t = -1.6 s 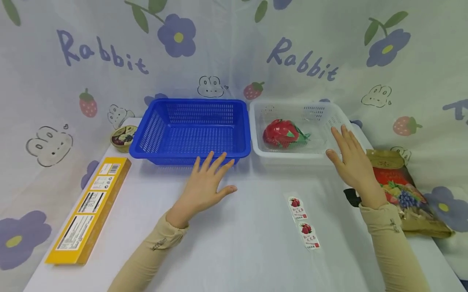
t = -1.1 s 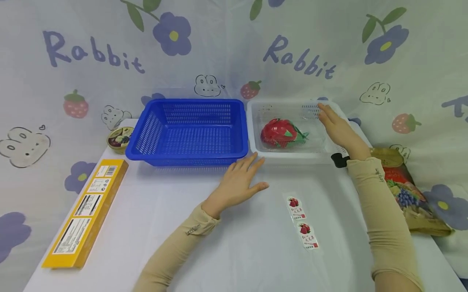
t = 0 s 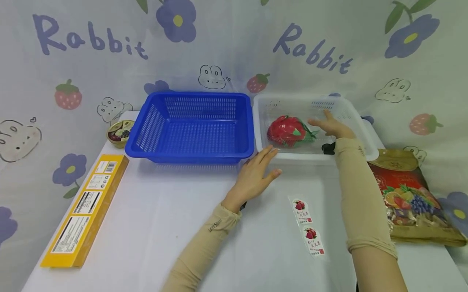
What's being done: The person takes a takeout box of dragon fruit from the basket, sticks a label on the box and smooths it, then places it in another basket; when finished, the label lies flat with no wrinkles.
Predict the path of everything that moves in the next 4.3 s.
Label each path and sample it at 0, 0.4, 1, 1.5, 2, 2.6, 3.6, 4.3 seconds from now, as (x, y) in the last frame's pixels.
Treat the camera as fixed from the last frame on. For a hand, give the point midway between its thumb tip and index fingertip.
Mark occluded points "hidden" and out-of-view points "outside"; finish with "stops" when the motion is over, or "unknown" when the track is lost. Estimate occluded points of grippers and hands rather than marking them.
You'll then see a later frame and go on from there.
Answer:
clear takeout box with dragon fruit: (298, 130) (295, 129) (295, 125) (296, 121) (301, 121) (314, 114) (313, 128) (270, 144)
left hand: (276, 161) (276, 160) (278, 160) (278, 160) (279, 157) (277, 150) (257, 136) (212, 122)
right hand: (316, 113) (316, 119) (320, 106) (319, 97) (323, 98) (348, 92) (365, 113) (322, 128)

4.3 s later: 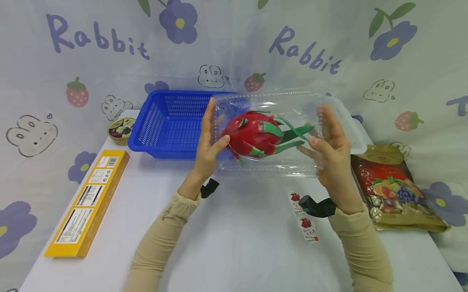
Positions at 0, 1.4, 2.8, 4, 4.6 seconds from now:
clear takeout box with dragon fruit: (269, 134) (243, 183) (241, 199) hidden (243, 199)
left hand: (215, 117) (204, 161) (212, 177) unknown
right hand: (314, 122) (278, 169) (278, 183) (293, 188) (292, 187)

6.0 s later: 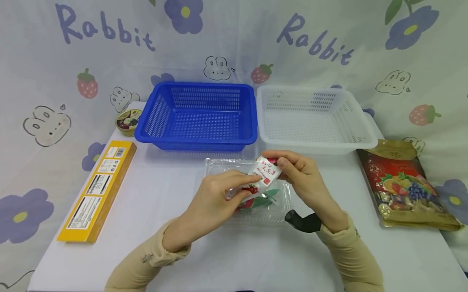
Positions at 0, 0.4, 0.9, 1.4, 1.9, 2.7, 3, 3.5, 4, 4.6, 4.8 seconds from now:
dragon fruit sticker label: (250, 190) (261, 177) (261, 176) (256, 192) (266, 184) (251, 188) (248, 189) (245, 186) (242, 188) (246, 187) (249, 184)
white backing strip with dragon fruit sticker: (260, 180) (268, 168) (264, 165) (263, 170) (277, 165) (309, 200) (311, 207) (298, 197) stops
left hand: (252, 189) (252, 183) (250, 184) (254, 192) (260, 179) (248, 181) (244, 182) (243, 181) (236, 188) (240, 192) (251, 208)
right hand: (265, 159) (256, 173) (254, 174) (268, 163) (279, 162) (308, 196) (305, 198) (284, 188) (245, 192) (248, 180) (249, 180)

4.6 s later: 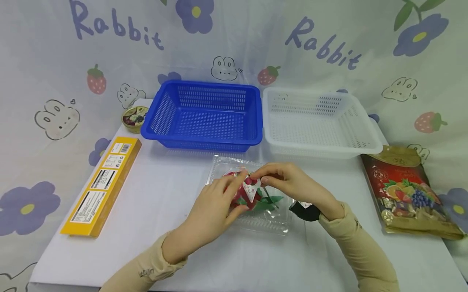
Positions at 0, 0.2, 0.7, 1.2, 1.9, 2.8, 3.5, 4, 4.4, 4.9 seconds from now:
clear takeout box with dragon fruit: (249, 194) (246, 194) (246, 194) (247, 194) (246, 191) (247, 189) (248, 190) (240, 190) (226, 176) (210, 145)
dragon fruit sticker label: (251, 188) (253, 185) (254, 185) (252, 187) (252, 185) (250, 182) (250, 183) (241, 183) (224, 169) (206, 135)
left hand: (244, 192) (255, 209) (256, 223) (242, 218) (244, 217) (235, 186) (210, 176) (198, 170) (178, 151) (161, 122)
right hand: (253, 181) (254, 181) (255, 179) (255, 182) (256, 202) (260, 184) (281, 185) (276, 182) (269, 172) (263, 146)

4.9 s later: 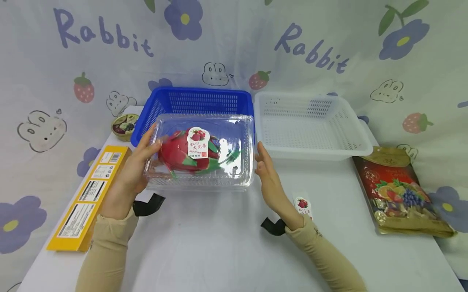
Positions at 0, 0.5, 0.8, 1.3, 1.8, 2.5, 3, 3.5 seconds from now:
clear takeout box with dragon fruit: (202, 152) (195, 121) (195, 105) (205, 101) (206, 104) (204, 116) (207, 119) (207, 119)
dragon fruit sticker label: (197, 142) (190, 110) (192, 92) (205, 89) (205, 94) (203, 107) (206, 112) (206, 112)
left hand: (150, 130) (145, 101) (150, 85) (168, 80) (171, 87) (173, 103) stops
right hand: (255, 151) (242, 135) stops

